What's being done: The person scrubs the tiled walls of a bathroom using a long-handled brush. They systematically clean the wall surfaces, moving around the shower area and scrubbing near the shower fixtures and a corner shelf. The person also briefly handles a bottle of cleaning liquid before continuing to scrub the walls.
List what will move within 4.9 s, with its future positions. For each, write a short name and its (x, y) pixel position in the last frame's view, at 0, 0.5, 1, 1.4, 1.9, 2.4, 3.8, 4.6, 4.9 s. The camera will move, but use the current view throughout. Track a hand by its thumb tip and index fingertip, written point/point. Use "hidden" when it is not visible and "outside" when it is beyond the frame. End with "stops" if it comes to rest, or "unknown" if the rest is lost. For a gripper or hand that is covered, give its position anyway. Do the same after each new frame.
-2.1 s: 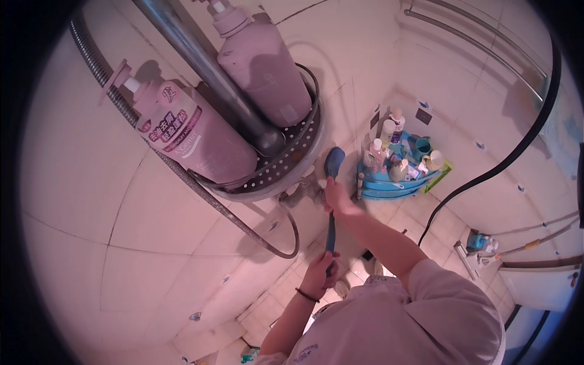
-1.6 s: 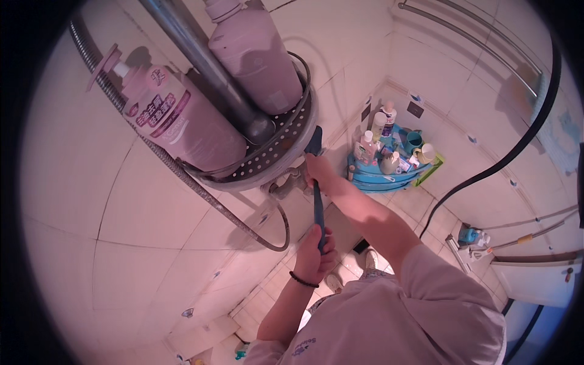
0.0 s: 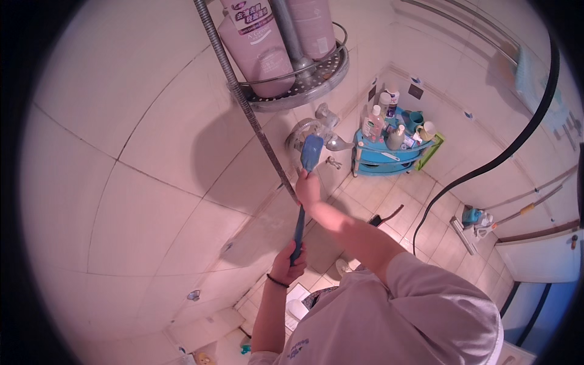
blue long-handled scrub brush: (302, 214) (310, 216) (300, 210) (315, 182) (338, 186) (333, 181) (326, 188) (301, 194) (316, 158)
left hand: (292, 238)/(304, 246) (303, 243)/(306, 250) (294, 238)/(305, 252) (305, 252)/(309, 263) (316, 251)/(314, 257) (315, 245)/(315, 256) (315, 244)/(309, 255) (308, 228)/(307, 237) (310, 207)/(307, 216)
right hand: (304, 166)/(300, 177) (311, 172)/(307, 183) (299, 172)/(299, 183) (312, 182)/(310, 193) (335, 185)/(329, 194) (334, 176)/(329, 187) (328, 188)/(318, 194) (310, 181)/(305, 185) (319, 159)/(315, 165)

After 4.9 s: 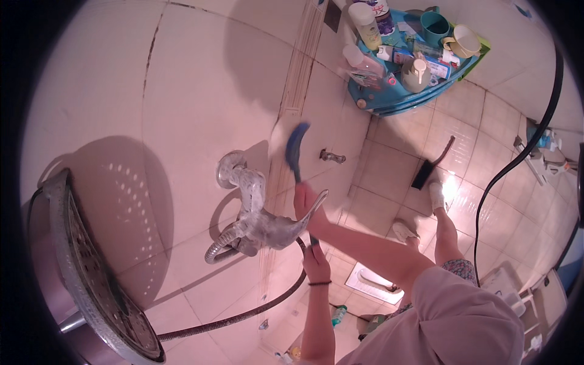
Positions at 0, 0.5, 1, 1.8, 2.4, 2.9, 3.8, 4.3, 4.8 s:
blue long-handled scrub brush: (297, 179) (300, 159) (309, 150) (324, 155) (305, 157) (296, 156) (257, 103) (210, 99) (166, 118)
left hand: (319, 249)/(321, 254) (317, 235)/(322, 241) (334, 223)/(341, 231) (380, 169)/(390, 166) (388, 159)/(390, 151) (391, 166)/(393, 159) (327, 168)/(339, 156) (302, 195)/(335, 188) (267, 242)/(310, 235)
right hand: (296, 196)/(298, 201) (299, 174)/(299, 180) (312, 162)/(314, 164) (319, 158)/(324, 156) (309, 157)/(320, 154) (299, 159)/(308, 159) (249, 110)/(259, 113) (190, 121)/(212, 129) (155, 156)/(178, 164)

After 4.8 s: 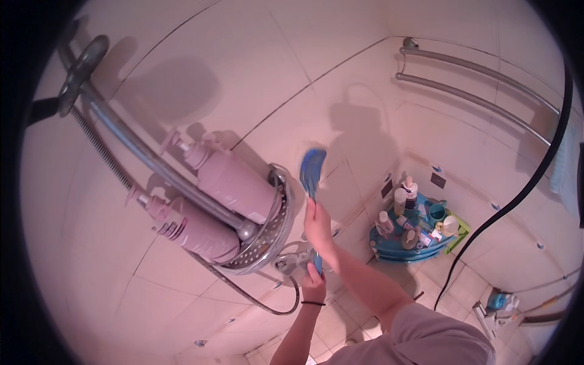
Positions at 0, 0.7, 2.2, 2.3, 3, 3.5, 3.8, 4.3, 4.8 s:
blue long-handled scrub brush: (312, 196) (317, 204) (261, 93) (270, 108) (315, 213) (283, 278) (257, 285) (270, 300) (270, 303)
left hand: (308, 269)/(322, 281) (330, 267)/(341, 276) (317, 175)/(346, 169) (328, 190)/(345, 186) (312, 279)/(316, 285) (269, 305)/(272, 307) (250, 333)/(253, 332) (266, 328)/(266, 329) (272, 350)/(271, 352)
right hand: (308, 207)/(306, 215) (314, 212)/(314, 219) (253, 96)/(265, 109) (268, 114)/(276, 125) (310, 215)/(309, 221) (288, 241)/(285, 246) (262, 270)/(262, 276) (271, 264)/(268, 277) (266, 306)/(265, 314)

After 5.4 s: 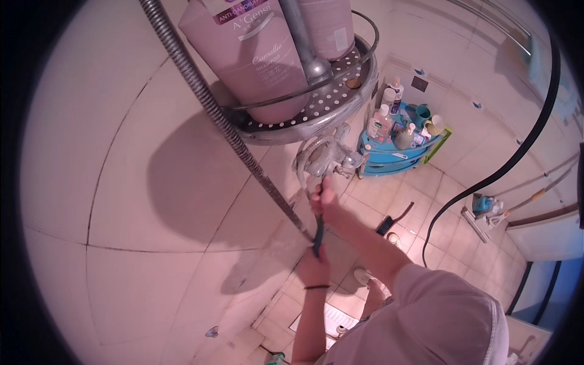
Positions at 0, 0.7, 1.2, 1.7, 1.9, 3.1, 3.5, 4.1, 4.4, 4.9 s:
blue long-handled scrub brush: (320, 219) (320, 201) (313, 229) (306, 236) (317, 196) (330, 172) (328, 211) (328, 196) (326, 195) (327, 188)
left hand: (325, 249)/(319, 256) (338, 252)/(333, 256) (334, 276)/(332, 280) (329, 282)/(328, 289) (327, 259)/(324, 266) (347, 217)/(347, 219) (347, 237)/(350, 239) (346, 223)/(349, 225) (341, 219)/(346, 222) (340, 216)/(344, 219)
right hand: (327, 180)/(320, 194) (324, 199)/(319, 213) (314, 221)/(313, 231) (307, 230)/(308, 238) (316, 198)/(313, 210) (330, 179)/(330, 186) (329, 208)/(328, 213) (331, 198)/(329, 200) (327, 197)/(325, 197) (330, 192)/(329, 194)

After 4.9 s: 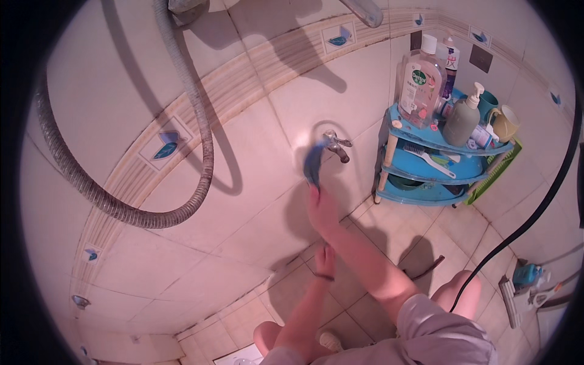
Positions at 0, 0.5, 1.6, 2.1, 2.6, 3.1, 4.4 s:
blue long-handled scrub brush: (316, 187) (327, 188) (340, 233) (338, 230) (344, 233) (342, 228) (330, 187)
left hand: (326, 244)/(332, 252) (339, 244)/(346, 254) (324, 278)/(314, 287) (322, 275)/(311, 284) (329, 274)/(316, 282) (325, 271)/(313, 278) (301, 245)/(295, 255)
right hand: (313, 187)/(313, 193) (325, 185)/(328, 191) (351, 134)/(346, 135) (351, 133)/(347, 136) (351, 133)/(347, 136) (351, 133)/(347, 136) (333, 183)/(320, 195)

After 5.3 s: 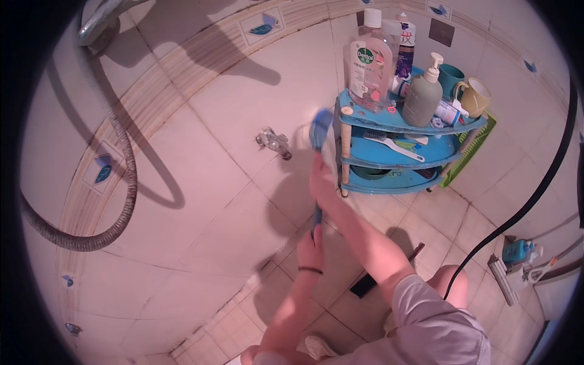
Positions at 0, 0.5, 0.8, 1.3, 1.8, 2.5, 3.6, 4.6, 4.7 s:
blue long-handled scrub brush: (318, 153) (321, 148) (330, 173) (319, 192) (303, 187) (278, 122) (325, 112) (304, 58) (295, 100)
left hand: (318, 229)/(319, 241) (318, 216)/(329, 234) (327, 225)/(335, 243) (318, 246)/(326, 259) (318, 246)/(321, 256) (325, 201)/(335, 211) (336, 186)/(339, 201) (318, 155)/(323, 172) (320, 180)/(325, 193)
right hand: (316, 157)/(310, 171) (316, 151)/(315, 160) (327, 169)/(326, 176) (313, 185)/(311, 196) (303, 178)/(298, 185) (289, 129)/(289, 145) (320, 110)/(318, 117) (298, 58)/(292, 84) (293, 87)/(291, 107)

